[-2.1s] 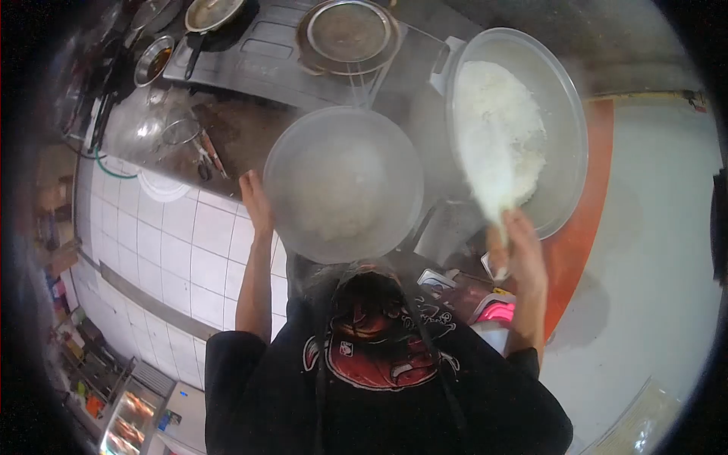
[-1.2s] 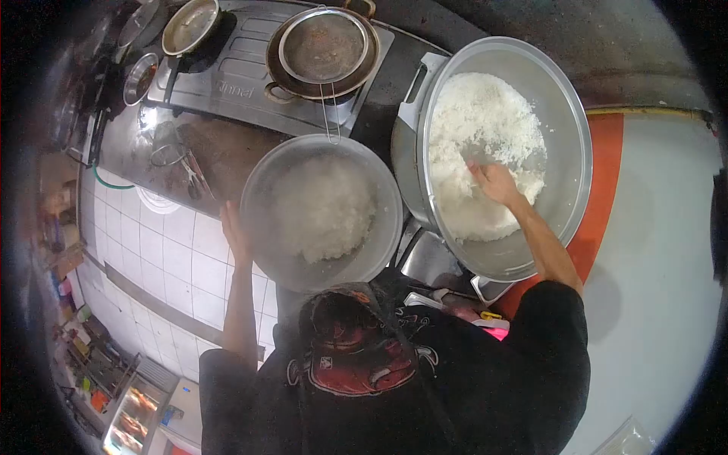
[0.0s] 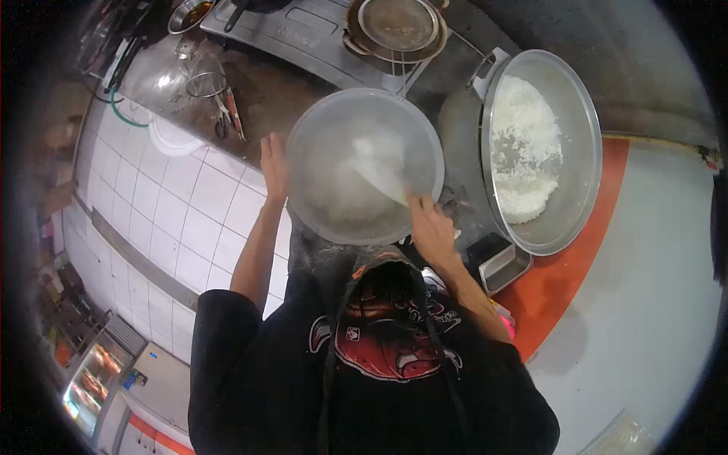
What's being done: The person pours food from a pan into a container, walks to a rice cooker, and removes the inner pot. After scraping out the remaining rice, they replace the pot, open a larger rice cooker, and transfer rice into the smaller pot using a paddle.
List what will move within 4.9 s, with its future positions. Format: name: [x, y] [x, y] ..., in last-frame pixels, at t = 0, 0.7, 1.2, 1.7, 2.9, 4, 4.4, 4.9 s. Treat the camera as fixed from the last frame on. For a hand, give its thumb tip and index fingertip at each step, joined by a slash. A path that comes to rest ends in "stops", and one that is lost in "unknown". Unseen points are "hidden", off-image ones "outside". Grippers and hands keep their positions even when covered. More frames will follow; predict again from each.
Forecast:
white slotted rice paddle: [389, 184] [564, 191] [542, 190] [516, 181] [427, 183] [562, 160] [557, 150] [502, 148]
left hand: [276, 139]/[278, 139] [284, 152]/[272, 135] [283, 135]/[278, 134] [273, 132]/[283, 138] [269, 134]/[277, 137] [278, 145]/[270, 136] [276, 137]/[274, 135] [272, 129]/[281, 136]
right hand: [428, 221]/[421, 193] [574, 203]/[578, 214] [548, 189]/[558, 206] [525, 178]/[534, 199] [459, 237]/[460, 213] [574, 169]/[578, 178] [564, 146]/[569, 152] [508, 151]/[510, 156]

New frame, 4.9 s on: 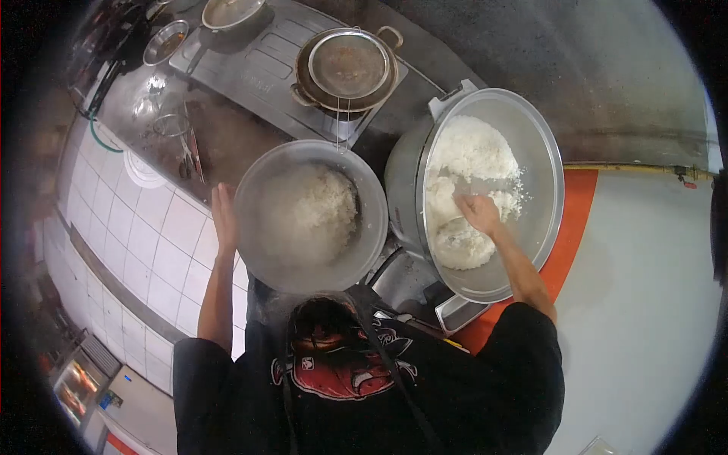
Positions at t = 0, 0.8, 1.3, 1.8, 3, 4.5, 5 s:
white slotted rice paddle: [452, 196] [465, 248] [418, 242] [528, 178] [474, 212] [473, 166] [454, 212]
right hand: [457, 200]/[461, 203] [468, 285]/[473, 273] [427, 281]/[422, 281] [536, 189]/[542, 197] [488, 220]/[489, 230] [474, 171]/[483, 180] [467, 214]/[471, 223]

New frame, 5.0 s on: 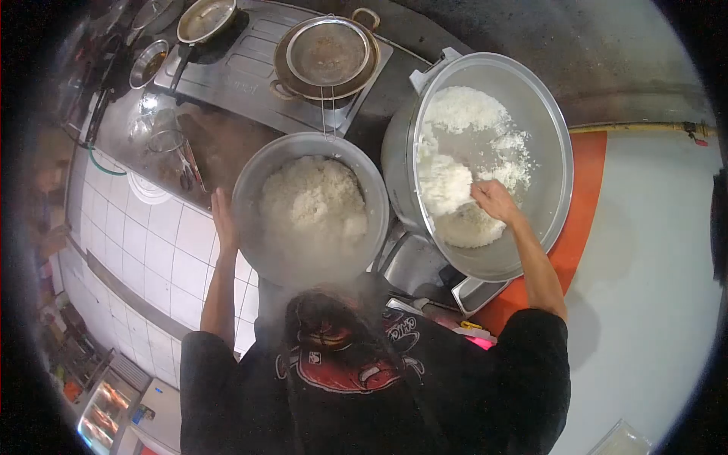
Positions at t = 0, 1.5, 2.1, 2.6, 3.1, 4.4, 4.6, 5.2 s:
white slotted rice paddle: [457, 188] [510, 134] [494, 124] [469, 198] [338, 234] [466, 120] [449, 152] [488, 237]
left hand: [218, 194]/[228, 190] [229, 197]/[227, 193] [224, 194]/[229, 192] [217, 194]/[229, 193] [221, 195]/[228, 191] [232, 192]/[234, 190] [229, 199]/[228, 193] [232, 202]/[223, 188]
right hand: [470, 189]/[477, 198] [526, 140]/[532, 148] [499, 128]/[506, 132] [491, 197]/[485, 202] [375, 277]/[371, 257] [475, 127]/[481, 124] [461, 156]/[464, 154] [495, 268]/[491, 266]

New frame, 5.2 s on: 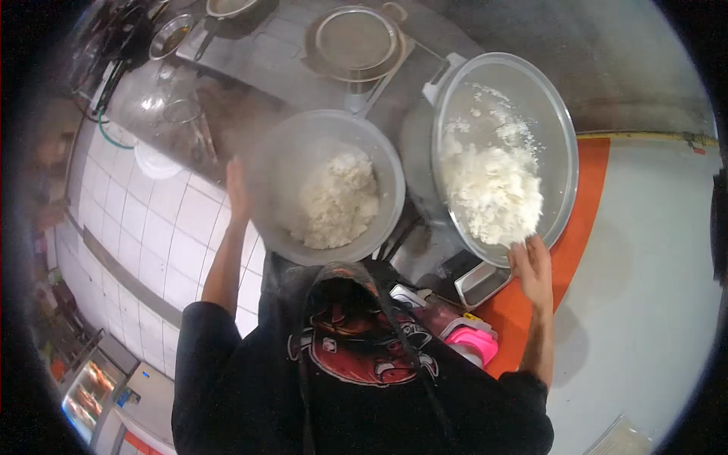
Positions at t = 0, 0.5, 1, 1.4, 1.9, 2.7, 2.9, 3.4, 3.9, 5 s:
white slotted rice paddle: [506, 214] [409, 195] [545, 185] [529, 200] [476, 186] [408, 188] [367, 183] [537, 183] [486, 192] [512, 180]
left hand: [247, 172]/[238, 157] [236, 159]/[247, 159] [240, 161]/[247, 159] [236, 158]/[249, 162] [234, 154]/[248, 157] [253, 173]/[242, 156] [251, 174]/[240, 157] [252, 171]/[246, 158] [256, 165]/[249, 157] [233, 160]/[248, 162]
right hand: [513, 244]/[509, 244] [412, 242]/[417, 221] [558, 184]/[565, 190] [541, 193]/[551, 201] [487, 192]/[491, 194] [438, 234]/[439, 208] [399, 234]/[395, 209] [551, 204]/[552, 206] [500, 192]/[506, 195] [524, 213]/[525, 200]

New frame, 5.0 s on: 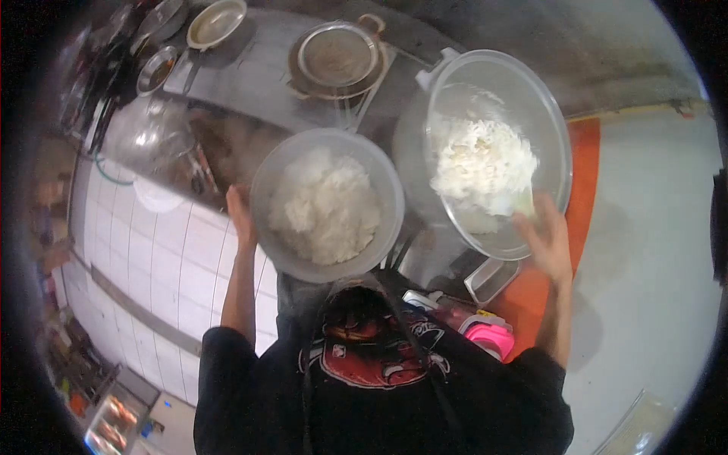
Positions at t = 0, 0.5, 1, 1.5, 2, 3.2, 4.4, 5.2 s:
white slotted rice paddle: [500, 180] [425, 194] [462, 152] [458, 155] [358, 212] [462, 111] [449, 131] [485, 202]
left hand: [234, 189]/[248, 189] [232, 189]/[247, 187] [234, 188]/[248, 191] [236, 186]/[248, 188] [230, 189]/[245, 189] [258, 186]/[256, 194] [254, 189]/[253, 192] [234, 187]/[246, 188]
right hand: [516, 209]/[515, 197] [441, 238]/[440, 223] [474, 164]/[474, 170] [468, 162]/[471, 183] [390, 243]/[393, 231] [477, 126]/[473, 137] [467, 136]/[468, 129] [494, 218]/[495, 228]

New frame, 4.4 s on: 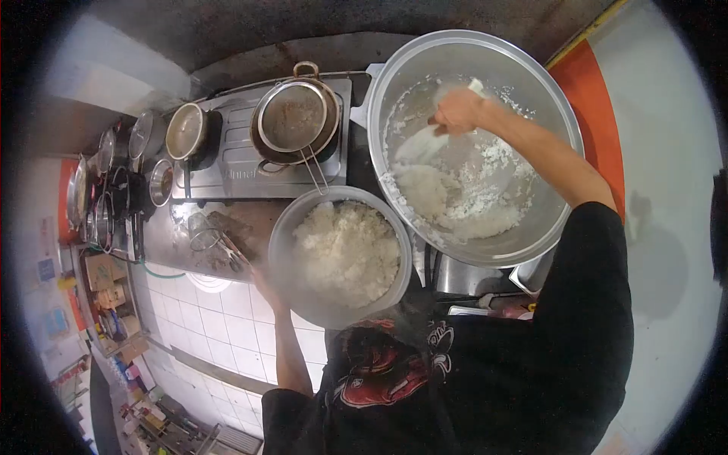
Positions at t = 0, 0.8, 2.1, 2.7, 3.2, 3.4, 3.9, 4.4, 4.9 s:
white slotted rice paddle: [422, 143] [479, 209] [510, 203] [438, 151] [361, 262] [395, 243] [510, 165] [423, 145] [372, 252]
left hand: [272, 265]/[273, 266] [252, 271]/[265, 266] [254, 270]/[266, 264] [252, 272]/[266, 265] [250, 273]/[263, 265] [256, 269]/[265, 265] [276, 263]/[275, 270] [258, 267]/[270, 266] [250, 272]/[266, 265]
right hand: [441, 141]/[441, 131] [493, 224]/[500, 232] [519, 190]/[540, 194] [465, 161]/[463, 164] [395, 299]/[387, 276] [431, 290]/[421, 276] [526, 164]/[540, 164] [440, 147]/[454, 166] [411, 280]/[415, 271]

